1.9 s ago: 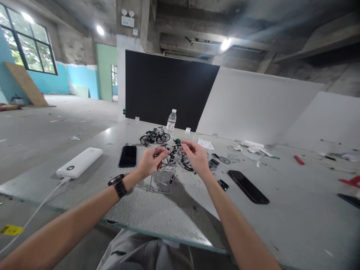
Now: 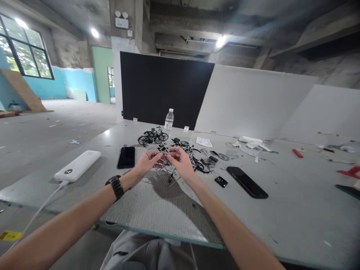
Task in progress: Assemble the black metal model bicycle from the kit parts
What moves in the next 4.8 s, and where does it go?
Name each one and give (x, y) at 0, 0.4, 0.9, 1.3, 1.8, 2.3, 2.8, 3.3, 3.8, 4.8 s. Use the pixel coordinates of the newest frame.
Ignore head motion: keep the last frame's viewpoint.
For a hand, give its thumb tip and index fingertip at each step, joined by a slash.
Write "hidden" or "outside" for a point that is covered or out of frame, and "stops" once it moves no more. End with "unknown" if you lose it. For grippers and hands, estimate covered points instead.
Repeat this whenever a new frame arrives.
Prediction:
left hand: (166, 154)/(165, 157) (166, 154)/(163, 158) (165, 155)/(161, 156) (164, 156)/(158, 157) (166, 159)/(164, 155) (165, 157)/(161, 155) (165, 158)/(161, 157) (165, 157)/(160, 156) (165, 157)/(161, 156) (162, 153)/(160, 152)

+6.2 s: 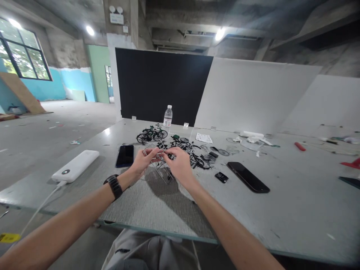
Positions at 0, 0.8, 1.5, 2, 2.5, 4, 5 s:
right hand: (164, 153)/(162, 154) (163, 153)/(161, 153) (174, 150)/(171, 150) (172, 149)/(169, 146) (160, 154)/(159, 154) (162, 153)/(160, 151) (161, 155)/(159, 154)

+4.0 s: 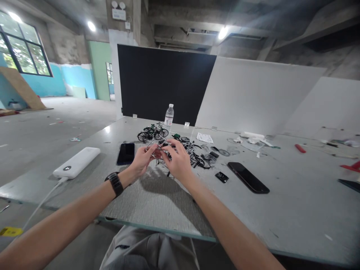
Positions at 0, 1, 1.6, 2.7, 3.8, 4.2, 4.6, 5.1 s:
grey plastic parts sprue frame: (159, 160) (159, 160) (159, 160) (160, 160) (161, 158) (166, 150) stops
left hand: (159, 144)/(161, 149) (159, 143)/(163, 148) (160, 144)/(162, 149) (157, 141)/(161, 146) (156, 142)/(162, 148) (167, 155)/(167, 156) (165, 152)/(165, 154) (159, 147)/(164, 149)
right hand: (164, 151)/(162, 150) (162, 154)/(161, 153) (165, 151)/(162, 150) (176, 146)/(175, 147) (171, 149)/(169, 150) stops

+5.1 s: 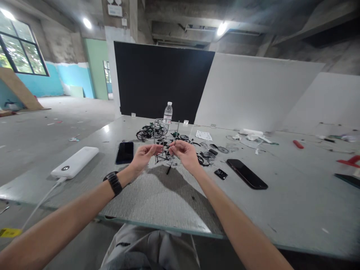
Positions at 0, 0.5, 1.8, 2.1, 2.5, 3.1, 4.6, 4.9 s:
grey plastic parts sprue frame: (165, 146) (166, 145) (151, 143) (143, 146) (137, 149) (144, 150) (245, 156) (245, 156)
left hand: (158, 145)/(162, 148) (157, 144)/(163, 147) (151, 139)/(157, 138) (153, 138)/(159, 136) (153, 139)/(165, 143) (153, 139)/(163, 146) (157, 144)/(164, 157) (157, 143)/(163, 157)
right hand: (171, 146)/(170, 147) (170, 148)/(170, 146) (164, 154)/(167, 147) (157, 162)/(158, 156) (151, 168)/(150, 165) (159, 156)/(159, 158) (197, 151)/(189, 149) (191, 150)/(188, 153)

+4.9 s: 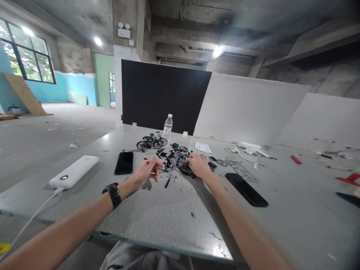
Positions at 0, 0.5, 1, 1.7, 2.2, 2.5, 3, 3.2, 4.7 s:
left hand: (156, 155)/(162, 169) (161, 160)/(159, 167) (169, 173)/(167, 165) (167, 166)/(165, 165) (166, 165)/(164, 165) (165, 164)/(163, 163) (164, 167)/(160, 161) (162, 175)/(159, 166) (161, 162)/(162, 160)
right hand: (190, 163)/(186, 165) (178, 166)/(176, 166) (174, 165)/(171, 164) (176, 167)/(180, 165) (178, 165)/(180, 156) (177, 164)/(178, 155) (177, 164)/(177, 154) (184, 164)/(186, 160) (175, 170)/(175, 171)

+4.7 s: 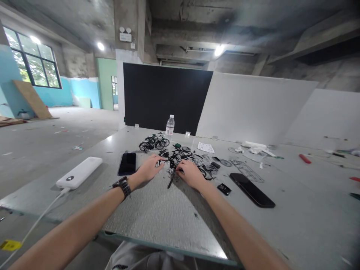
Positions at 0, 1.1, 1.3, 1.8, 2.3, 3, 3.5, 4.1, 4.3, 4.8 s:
small clear plastic parts bag: (207, 160) (207, 160) (207, 160) (207, 159) (204, 155) (172, 164) (168, 170) (166, 171) (166, 171) (168, 166)
left hand: (164, 163)/(165, 160) (164, 164)/(165, 161) (165, 164)/(166, 161) (166, 166)/(167, 163) (162, 170)/(162, 167) (172, 161)/(171, 158) (173, 160)/(171, 163) (172, 161)/(169, 164) (172, 160)/(168, 163) (158, 146)/(164, 155)
right hand: (178, 171)/(177, 171) (179, 167)/(175, 166) (176, 167)/(173, 168) (206, 158)/(213, 158) (208, 150)/(210, 149) (176, 158)/(175, 157) (169, 162)/(171, 162) (170, 161)/(171, 165) (172, 161)/(169, 165) (172, 158)/(169, 159)

